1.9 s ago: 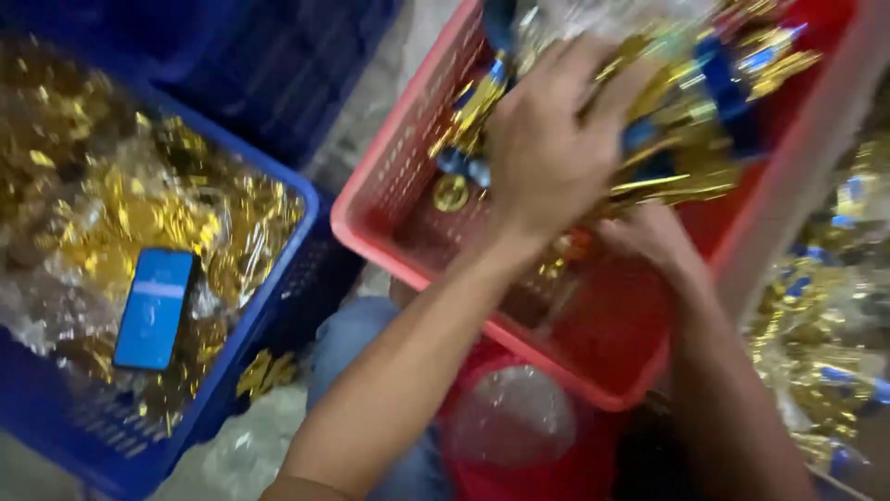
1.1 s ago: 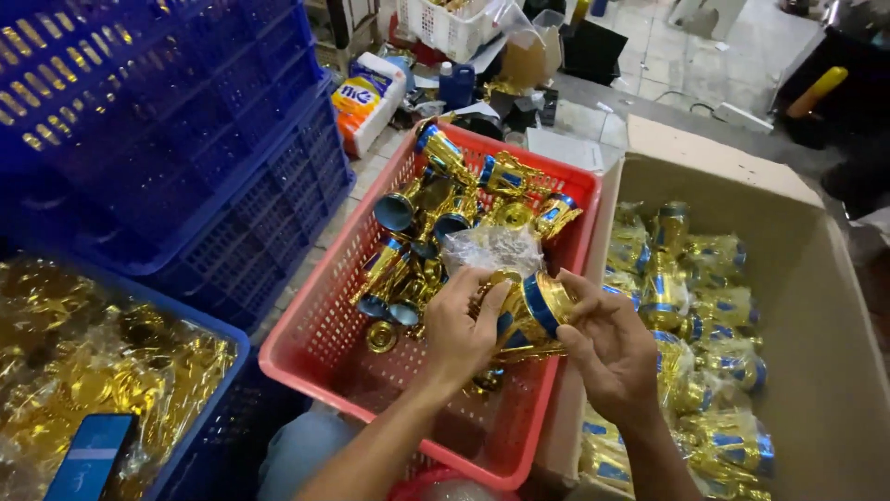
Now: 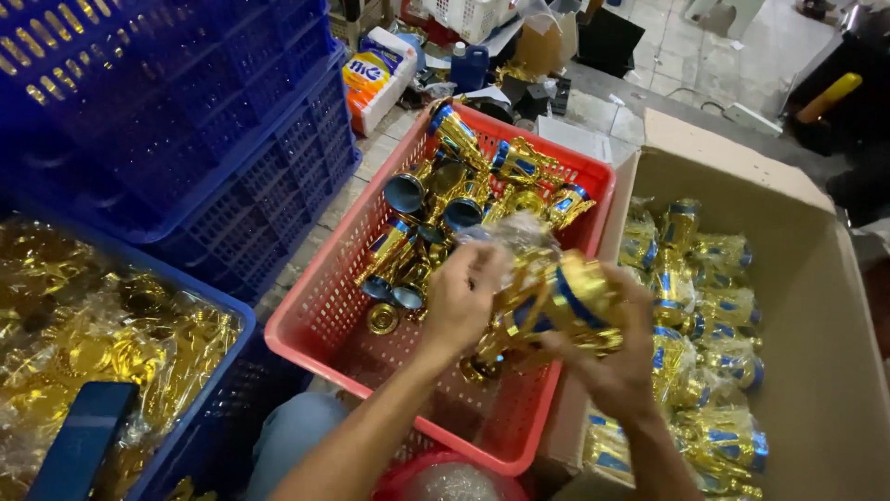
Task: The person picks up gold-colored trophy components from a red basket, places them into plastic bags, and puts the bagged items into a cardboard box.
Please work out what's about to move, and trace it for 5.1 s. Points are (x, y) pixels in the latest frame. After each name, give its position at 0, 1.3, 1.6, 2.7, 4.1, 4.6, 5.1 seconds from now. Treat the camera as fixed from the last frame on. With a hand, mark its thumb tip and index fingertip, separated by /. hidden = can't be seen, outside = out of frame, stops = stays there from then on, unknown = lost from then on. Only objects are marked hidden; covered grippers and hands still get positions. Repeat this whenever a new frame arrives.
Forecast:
gold and blue trophy cup: (556, 306) (597, 292) (536, 301) (532, 310) (572, 271) (568, 278) (553, 280)
clear plastic bag: (506, 242) (526, 308) (494, 342) (511, 346) (581, 277) (586, 279) (560, 285)
left hand: (502, 253)/(504, 259) (542, 296)/(543, 275) (502, 251)/(511, 247) (533, 283)/(534, 280) (514, 317)/(510, 301) (550, 353)/(555, 328) (522, 375)/(499, 372)
right hand: (548, 336)/(593, 274) (574, 298)/(661, 286) (493, 328)/(550, 284) (502, 344)/(512, 312) (571, 292)/(632, 270) (583, 316)/(661, 291) (545, 284)/(595, 285)

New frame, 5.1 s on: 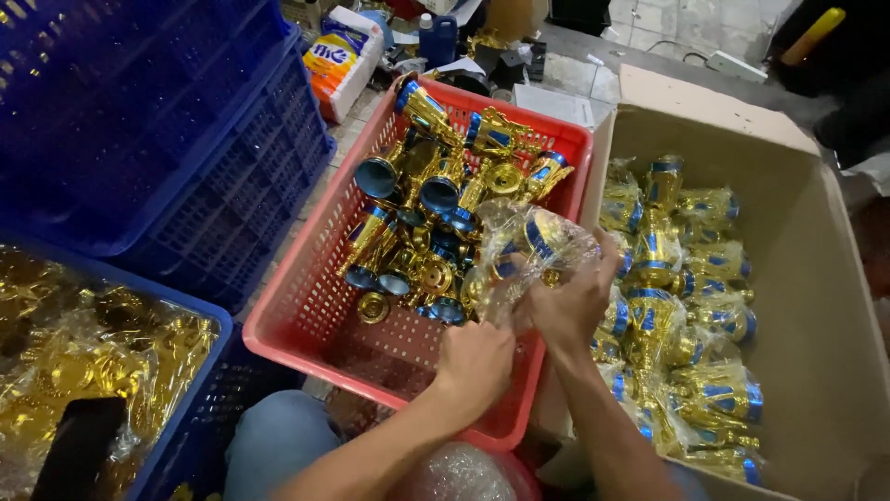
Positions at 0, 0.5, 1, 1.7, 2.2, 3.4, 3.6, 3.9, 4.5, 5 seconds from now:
gold and blue trophy cup: (528, 253) (519, 251) (499, 280) (498, 304) (486, 300) (484, 269) (512, 272) (503, 281) (471, 283) (489, 319)
clear plastic bag: (535, 257) (529, 256) (509, 276) (496, 314) (486, 307) (499, 268) (532, 274) (519, 280) (473, 280) (490, 319)
left hand: (507, 352)/(484, 351) (514, 308)/(503, 312) (446, 219)/(443, 235) (491, 273)/(483, 277) (467, 280)/(451, 279) (565, 329)/(566, 298) (491, 254)/(462, 221) (459, 227)/(457, 228) (528, 301)/(518, 296) (472, 265)/(467, 283)
right hand: (521, 258)/(572, 255) (514, 262)/(566, 223) (508, 297)/(546, 226) (478, 322)/(492, 271) (514, 282)/(515, 275) (475, 309)/(491, 277) (491, 274)/(538, 229) (496, 279)/(534, 234) (482, 297)/(490, 279) (491, 279)/(509, 278)

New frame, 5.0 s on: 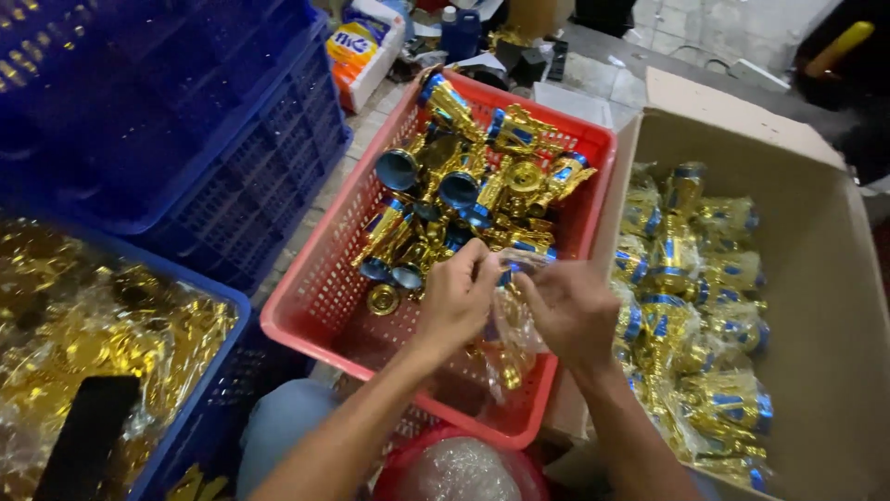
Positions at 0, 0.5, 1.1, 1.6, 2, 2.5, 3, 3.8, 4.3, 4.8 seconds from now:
gold and blue trophy cup: (510, 317) (498, 309) (491, 344) (450, 318) (513, 369) (541, 375) (520, 354) (537, 324) (516, 345) (533, 347)
clear plastic bag: (512, 317) (503, 312) (485, 329) (469, 323) (519, 359) (541, 364) (519, 349) (537, 310) (522, 331) (533, 336)
left hand: (497, 262)/(491, 280) (444, 301)/(434, 292) (415, 263)/(414, 265) (430, 234)/(430, 234) (525, 261)/(523, 271) (588, 350)/(562, 313) (549, 311)/(558, 305) (512, 251)/(492, 219) (522, 255)/(540, 258) (534, 264)/(544, 265)
right hand: (512, 278)/(531, 277) (567, 289)/(571, 289) (552, 316)/(550, 356) (532, 351)/(540, 356) (575, 301)/(537, 278) (566, 294)/(566, 326) (519, 340)/(511, 304) (603, 272)/(580, 269) (553, 280)/(537, 301) (545, 310)/(562, 290)

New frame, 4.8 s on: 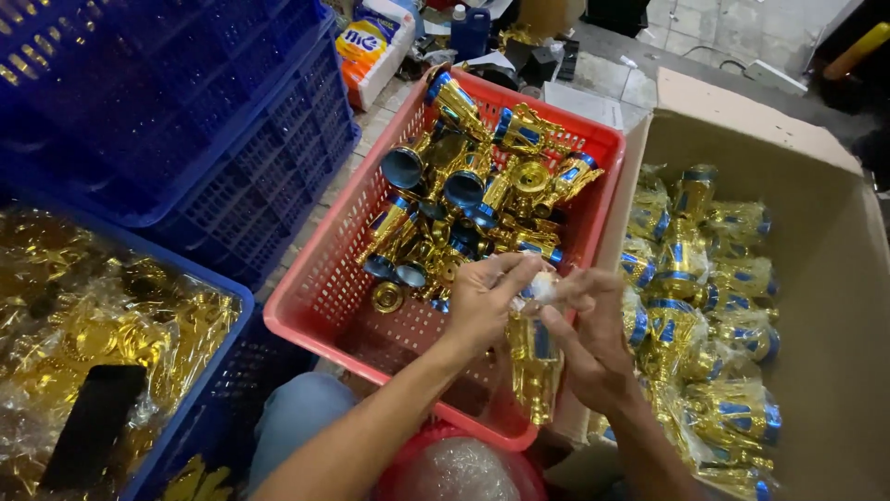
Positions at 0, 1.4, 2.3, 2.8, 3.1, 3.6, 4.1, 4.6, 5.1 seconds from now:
gold and blue trophy cup: (535, 348) (509, 397) (530, 367) (536, 360) (535, 357) (535, 352) (526, 342) (539, 341) (556, 323)
clear plastic bag: (535, 337) (509, 391) (535, 357) (539, 351) (538, 350) (538, 344) (529, 337) (542, 334) (556, 317)
left hand: (538, 263)/(548, 264) (540, 320)/(563, 304) (530, 310)/(542, 314) (550, 323)/(540, 329) (548, 309)/(545, 318) (551, 293)/(550, 305) (532, 299)/(529, 301) (541, 297)/(544, 300) (545, 287)/(549, 295)
right hand: (548, 310)/(566, 291) (497, 359)/(503, 365) (546, 308)/(530, 313) (550, 302)/(544, 297) (556, 301)/(542, 290) (559, 299)/(551, 291) (550, 305)/(547, 288) (567, 301)/(570, 271) (571, 291)/(556, 289)

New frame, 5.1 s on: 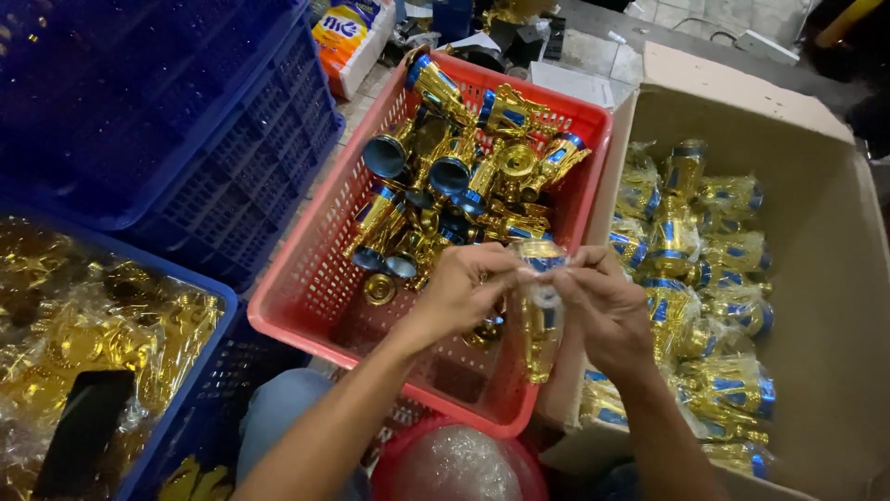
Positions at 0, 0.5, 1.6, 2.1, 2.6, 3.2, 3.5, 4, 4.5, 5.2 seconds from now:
gold and blue trophy cup: (541, 309) (530, 270) (530, 328) (515, 336) (536, 334) (540, 316) (533, 328) (539, 330) (542, 336) (510, 285)
clear plastic bag: (541, 303) (533, 273) (532, 321) (519, 329) (536, 323) (541, 306) (534, 323) (545, 319) (541, 322) (505, 282)
left hand: (529, 273)/(534, 281) (491, 236)/(493, 251) (536, 280)/(545, 270) (526, 288)/(533, 281) (537, 283)/(535, 285) (541, 279)/(535, 279) (538, 281)/(532, 280) (548, 282)/(543, 283) (534, 275)/(531, 282) (490, 242)/(499, 251)
right hand: (555, 276)/(540, 275) (565, 281)/(556, 302) (528, 297)/(524, 293) (540, 284)/(528, 292) (537, 300)/(549, 266) (542, 288)/(537, 275) (537, 287)/(533, 279) (561, 300)/(552, 305) (543, 299)/(559, 271) (535, 301)/(546, 276)

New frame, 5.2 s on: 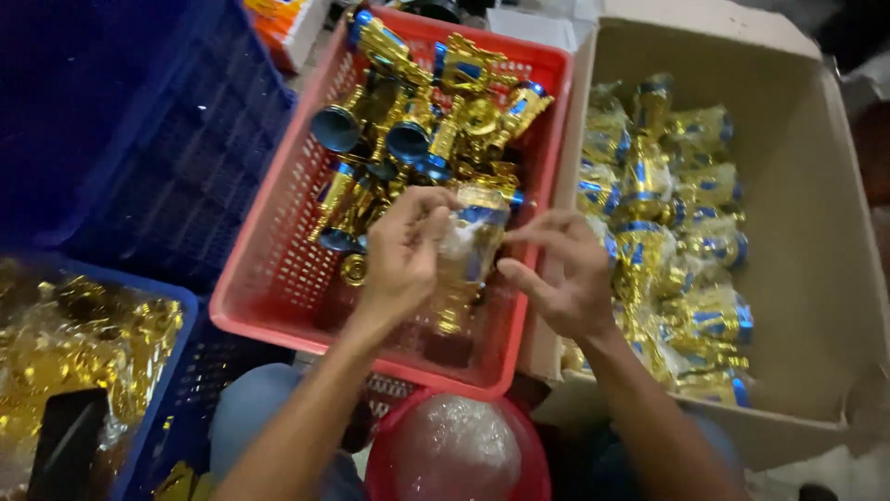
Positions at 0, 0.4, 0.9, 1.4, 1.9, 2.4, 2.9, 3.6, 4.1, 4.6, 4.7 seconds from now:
gold and blue trophy cup: (471, 250) (502, 286) (675, 222) (591, 296) (585, 304) hidden hidden hidden hidden hidden hidden
clear plastic bag: (466, 248) (494, 281) (668, 218) (591, 296) (585, 304) hidden hidden hidden hidden hidden hidden
clear plastic bag: hidden hidden hidden hidden hidden hidden hidden (454, 460) (547, 426) (542, 274) (571, 247)
left hand: (444, 207)/(456, 216) (435, 202)/(438, 225) (562, 281)/(543, 233) (536, 240)/(525, 234) (436, 192)/(441, 188) (332, 207)/(351, 173) (319, 237)/(349, 237) (445, 443)/(481, 373) (473, 487)/(484, 430) (447, 267)/(442, 278) (418, 231)/(417, 246)
right hand: (502, 262)/(511, 235) (494, 320)/(532, 246) (665, 259)/(731, 200) (604, 330)/(593, 273) (571, 311)/(573, 291) (478, 434)/(489, 445) (482, 425)/(477, 417) (513, 421)/(547, 438) (591, 387)/(591, 399) (654, 245)/(645, 281) (670, 223)/(654, 259)

